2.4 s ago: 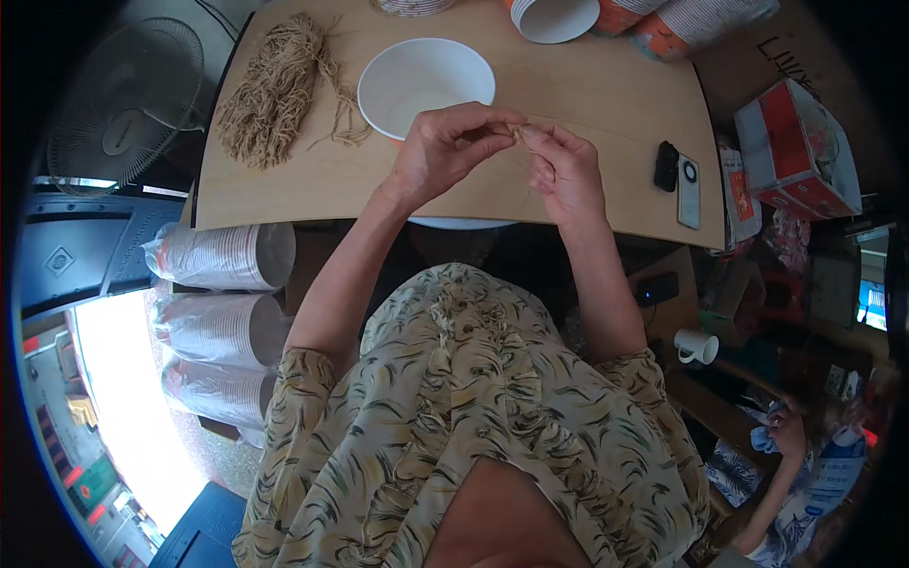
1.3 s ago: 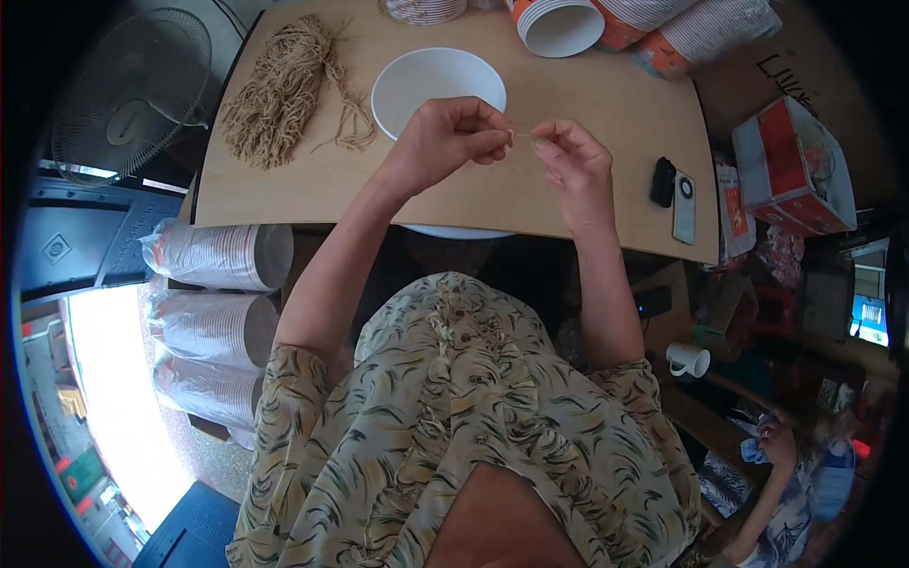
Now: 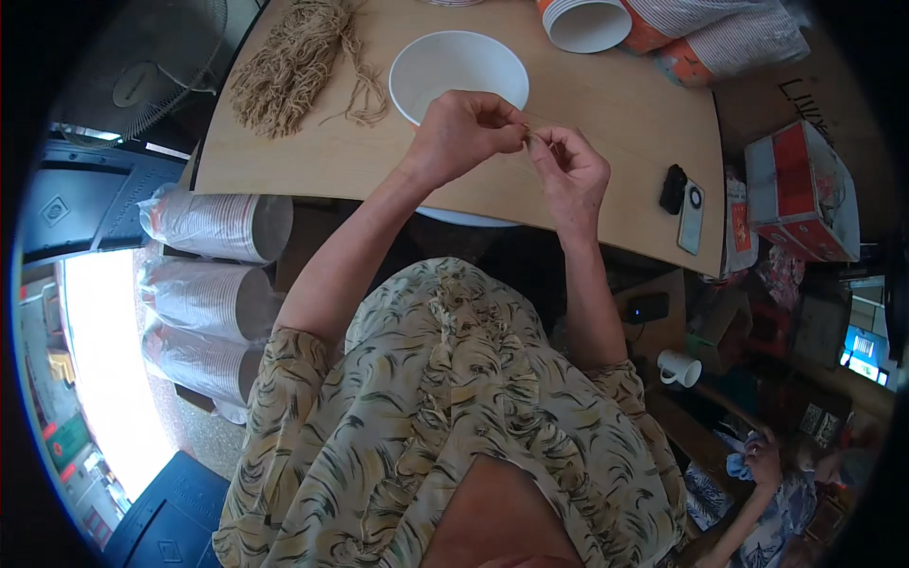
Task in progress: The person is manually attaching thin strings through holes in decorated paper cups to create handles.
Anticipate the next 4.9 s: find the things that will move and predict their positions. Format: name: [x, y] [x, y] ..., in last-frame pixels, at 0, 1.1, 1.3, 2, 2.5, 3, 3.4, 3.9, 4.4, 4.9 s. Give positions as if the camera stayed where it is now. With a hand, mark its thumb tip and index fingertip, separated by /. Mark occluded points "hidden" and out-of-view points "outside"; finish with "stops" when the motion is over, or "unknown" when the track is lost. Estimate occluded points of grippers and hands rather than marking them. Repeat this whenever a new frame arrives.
thin tan string: [528, 132] [543, 143] [531, 142] [524, 154] [529, 149] [531, 151] [539, 142] [536, 151] [542, 154] [544, 153]
left hand: [519, 133]/[517, 126] [520, 140]/[519, 131] [518, 149]/[518, 143] [513, 148]/[514, 143] [516, 146]/[515, 143] [519, 145]/[523, 138] [513, 141]/[531, 122] [512, 151]/[527, 127] [525, 152]/[535, 125] [530, 153]/[537, 126]
right hand: [534, 139]/[535, 140] [562, 135]/[548, 132] [545, 128]/[534, 123] [528, 152]/[526, 148] [544, 141]/[534, 139] [539, 142]/[532, 143] [553, 140]/[546, 141] [553, 144]/[546, 147] [548, 150]/[544, 153] [552, 152]/[545, 157]

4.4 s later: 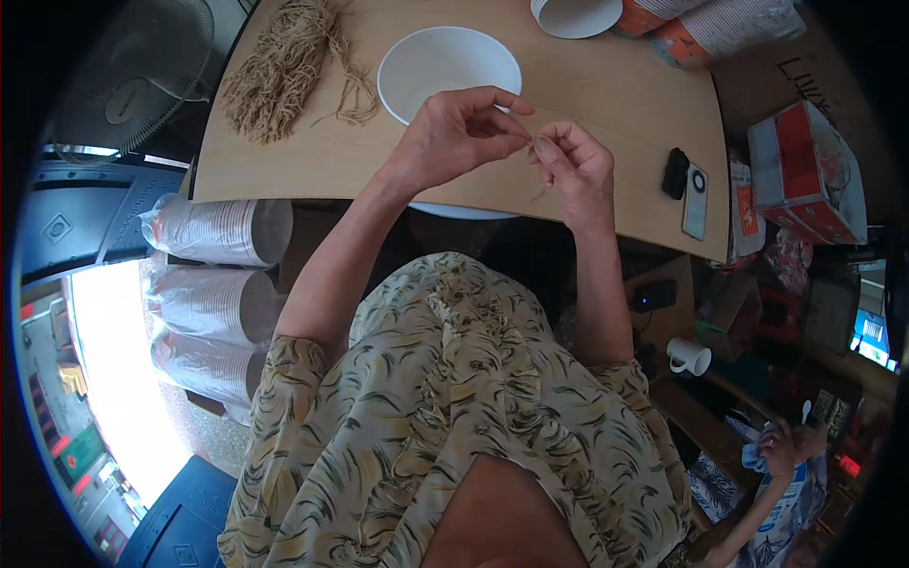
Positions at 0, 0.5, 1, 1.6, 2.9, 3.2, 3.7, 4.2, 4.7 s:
thin tan string: [533, 142] [534, 141] [553, 171] [591, 177] [594, 96] [618, 48] [526, 69] [496, 115] [511, 113]
left hand: [515, 141]/[524, 113] [520, 141]/[526, 114] [524, 164]/[526, 157] [494, 150]/[498, 140] [410, 130]/[425, 93] [417, 126]/[424, 123] [491, 155]/[493, 128] [480, 199]/[483, 190] [471, 197]/[469, 190]
right hand: [539, 137]/[536, 141] [543, 139]/[536, 145] [565, 182]/[563, 184] [693, 242]/[681, 238] [668, 150]/[644, 134] [691, 94]/[665, 71] [583, 92]/[572, 89] [507, 173]/[498, 156] [494, 198]/[493, 197]

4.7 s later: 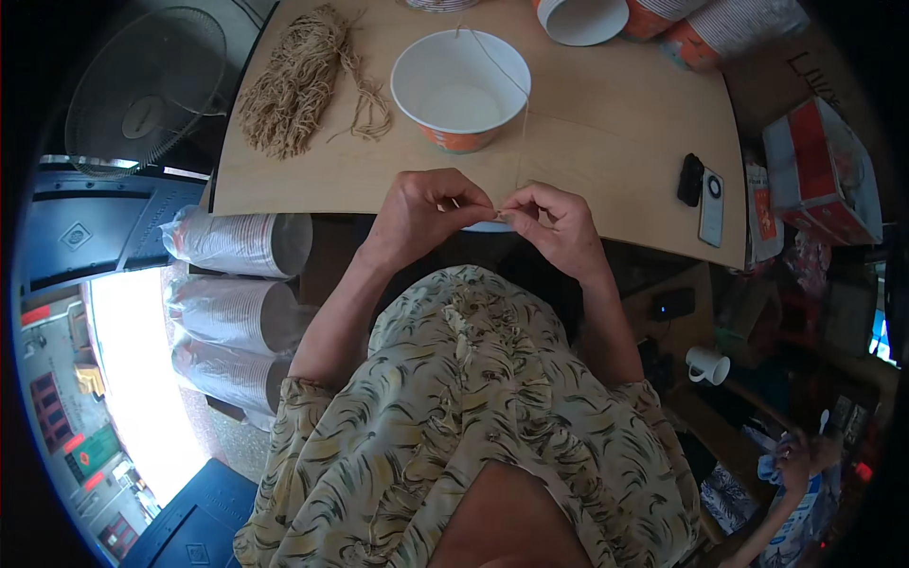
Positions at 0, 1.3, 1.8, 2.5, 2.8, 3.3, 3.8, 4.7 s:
orange and white paper cup: [460, 89] [472, 94] [472, 95] [488, 107] [488, 117] [462, 134] stops
thin tan string: [524, 128] [513, 101] [512, 114] [544, 100] [546, 118] [514, 132] [477, 134] [481, 139]
left hand: [486, 212]/[484, 206] [480, 137]/[477, 126] [484, 143]/[482, 137] [505, 164]/[503, 155] [496, 173]/[493, 167] [463, 96]/[483, 109] [477, 129]/[492, 143] [473, 135]/[491, 156]
right hand: [509, 213]/[508, 212] [504, 152]/[513, 157] [507, 155]/[517, 159] [508, 173]/[516, 170] [566, 146]/[569, 134] [505, 163]/[500, 153] [506, 107]/[509, 86] [500, 148]/[496, 131]

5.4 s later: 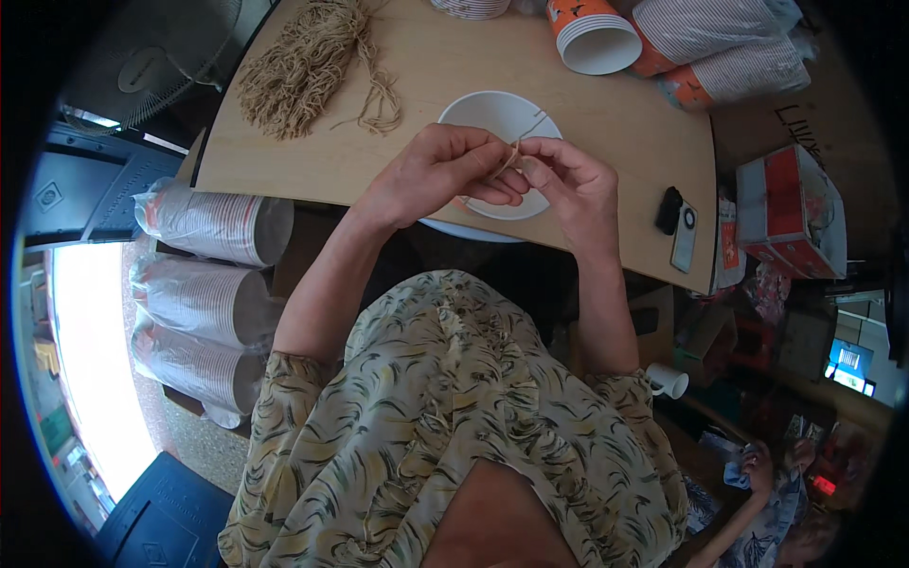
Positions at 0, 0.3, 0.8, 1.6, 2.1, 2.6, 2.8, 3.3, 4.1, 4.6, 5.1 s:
thin tan string: [514, 152] [510, 150] [509, 154] [512, 158] [513, 125] [514, 121] [517, 118] [502, 114] [507, 136] stops
left hand: [500, 145]/[514, 166] [501, 159]/[518, 172] [502, 172]/[521, 176] [499, 183]/[512, 181] [480, 160]/[481, 159] [496, 114]/[502, 134] [503, 103]/[512, 129] [490, 112]/[499, 116] [493, 132]/[495, 133] [492, 129]/[493, 144] [495, 146]/[499, 140]
right hand: [525, 162]/[520, 142] [526, 165]/[517, 142] [521, 167]/[523, 149] [528, 153]/[528, 150] [563, 120]/[563, 115] [541, 124]/[537, 116] [542, 125]/[535, 116] [516, 134]/[516, 126] [521, 126]/[513, 126] [533, 128]/[526, 128] [526, 128]/[521, 127]

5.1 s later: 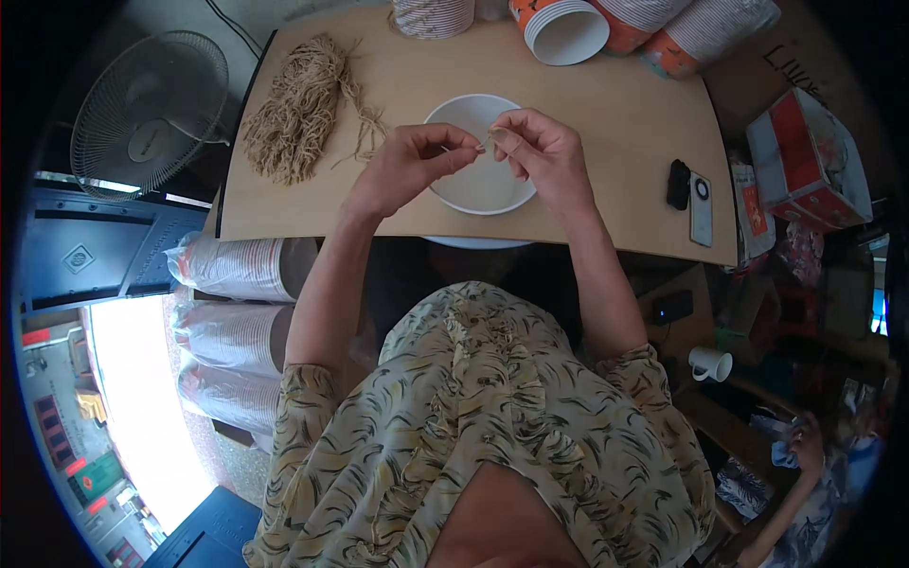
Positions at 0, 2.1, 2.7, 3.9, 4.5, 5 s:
thin tan string: [487, 141] [473, 153] [471, 149] [482, 151] [480, 151] [479, 162]
right hand: [497, 132]/[493, 132] [476, 164]/[482, 150] [481, 157]/[484, 153] [490, 147]/[485, 156] [491, 142]/[484, 133] [485, 158]/[478, 148]

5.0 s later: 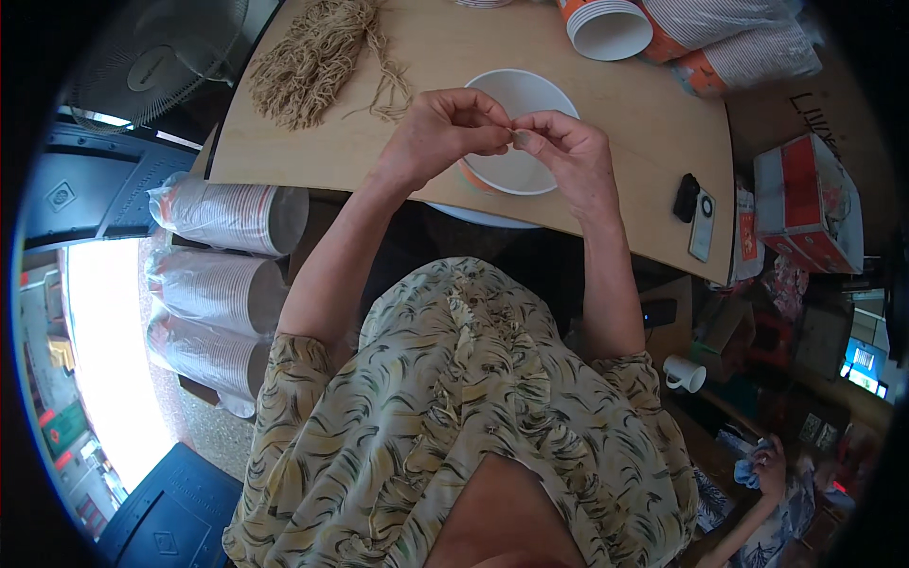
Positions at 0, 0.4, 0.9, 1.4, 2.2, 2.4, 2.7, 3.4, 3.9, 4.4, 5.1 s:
thin tan string: [513, 136] [513, 142] [517, 141] [517, 134] [516, 140] [520, 135] [518, 138] [515, 133] [525, 131] [528, 127] [565, 123]
left hand: [504, 136]/[505, 127] [503, 146]/[504, 138] [507, 145]/[507, 134] [507, 140]/[510, 125] [503, 138]/[505, 129] [504, 136]/[505, 127] [506, 138]/[506, 131] [500, 132]/[506, 122] [501, 131]/[505, 118] [513, 127]/[512, 115] [470, 136]/[469, 104]
right hand: [519, 134]/[513, 122] [519, 144]/[518, 142] [528, 135]/[521, 130] [525, 135]/[521, 135] [528, 137]/[522, 133] [532, 133]/[524, 127] [527, 138]/[522, 136] [526, 132]/[523, 132] [543, 128]/[535, 129] [535, 133]/[535, 127] [656, 142]/[646, 142]

